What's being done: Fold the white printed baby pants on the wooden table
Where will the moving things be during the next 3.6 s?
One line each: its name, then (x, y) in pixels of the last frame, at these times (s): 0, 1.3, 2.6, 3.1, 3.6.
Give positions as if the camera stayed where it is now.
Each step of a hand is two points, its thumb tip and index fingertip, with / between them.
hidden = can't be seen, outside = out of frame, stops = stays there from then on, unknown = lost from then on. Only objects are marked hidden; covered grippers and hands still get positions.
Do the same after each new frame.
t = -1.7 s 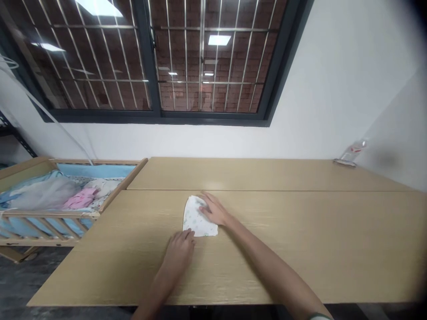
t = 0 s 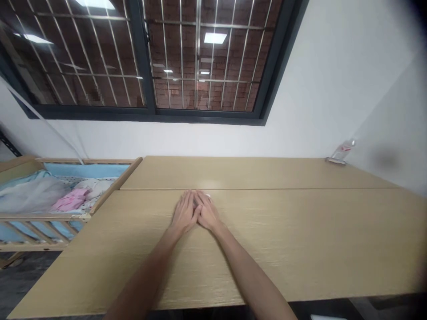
white printed baby pants: (197, 202) (196, 203) (196, 211) stops
left hand: (199, 206)/(194, 192) (190, 211)/(192, 200) (189, 214)/(188, 209) (207, 224)/(199, 217) (214, 238)/(209, 227)
right hand: (196, 206)/(194, 193) (201, 207)/(202, 196) (202, 200)/(200, 199) (204, 198)/(202, 195) (192, 222)/(182, 217)

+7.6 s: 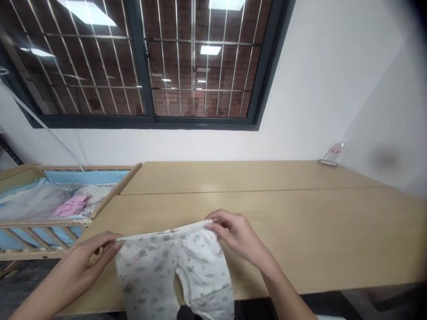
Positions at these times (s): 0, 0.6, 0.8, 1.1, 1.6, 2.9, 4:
white printed baby pants: (175, 265) (192, 251) (192, 247) (193, 239) (194, 231) stops
right hand: (208, 223)/(205, 222) (212, 207)/(211, 208) (211, 202)/(210, 203) (209, 195)/(208, 195) (210, 192)/(209, 193) stops

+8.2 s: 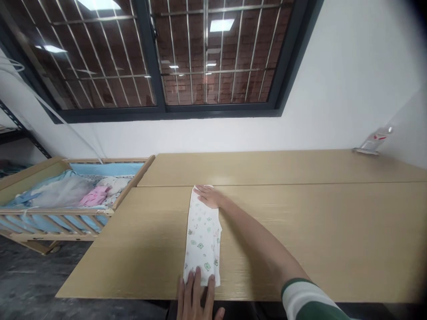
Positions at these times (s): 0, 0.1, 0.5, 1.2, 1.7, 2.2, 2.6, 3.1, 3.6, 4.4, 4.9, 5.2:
white printed baby pants: (203, 236) (205, 235) (207, 235) (212, 236) (209, 215) (208, 212) (207, 211) (208, 216) (208, 214) (208, 202) stops
left hand: (217, 299)/(213, 276) (219, 297)/(215, 274) (199, 284)/(205, 273) (200, 268)/(203, 257) (201, 192)/(202, 194) (220, 244)/(211, 229) (220, 246)/(212, 232) (219, 246)/(212, 229) (198, 229)/(201, 232) (197, 199)/(195, 202) (197, 199)/(192, 191) (211, 205)/(207, 192)
right hand: (198, 197)/(193, 190) (200, 195)/(195, 188) (219, 243)/(212, 244) (233, 263)/(225, 263) (215, 193)/(214, 194) (201, 218)/(193, 207) (200, 225)/(192, 214) (206, 209)/(200, 199) (218, 232)/(211, 214) (217, 196)/(217, 198) (219, 195)/(220, 190) (212, 203)/(207, 190)

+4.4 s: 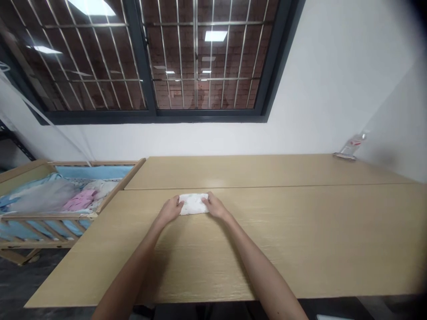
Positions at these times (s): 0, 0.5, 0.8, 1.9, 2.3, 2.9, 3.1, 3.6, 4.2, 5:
left hand: (183, 201)/(182, 204) (183, 202)/(179, 193) (196, 207)/(193, 194) (195, 211)/(185, 197) (188, 211)/(188, 199) (185, 201)/(181, 198) (187, 206)/(183, 201) (192, 213)/(185, 206) (202, 228)/(195, 216) (211, 239)/(200, 222)
right hand: (203, 198)/(204, 200) (205, 197)/(206, 192) (197, 204)/(193, 192) (194, 211)/(199, 192) (200, 211)/(196, 195) (202, 197)/(210, 190) (203, 197)/(211, 194) (200, 200)/(204, 197) (202, 198)/(203, 190) (188, 213)/(183, 204)

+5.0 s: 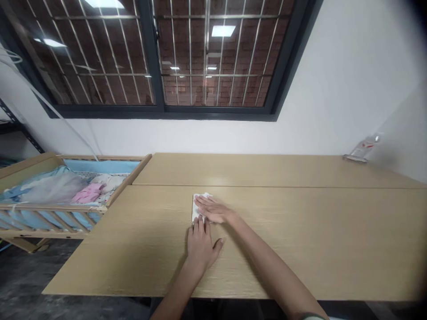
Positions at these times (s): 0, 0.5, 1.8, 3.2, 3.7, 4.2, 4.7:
white printed baby pants: (202, 208) (202, 209) (148, 290) hidden (98, 292) (204, 248) (207, 251)
right hand: (197, 210)/(192, 201) (200, 198)/(199, 189) (162, 298)/(166, 281) unknown

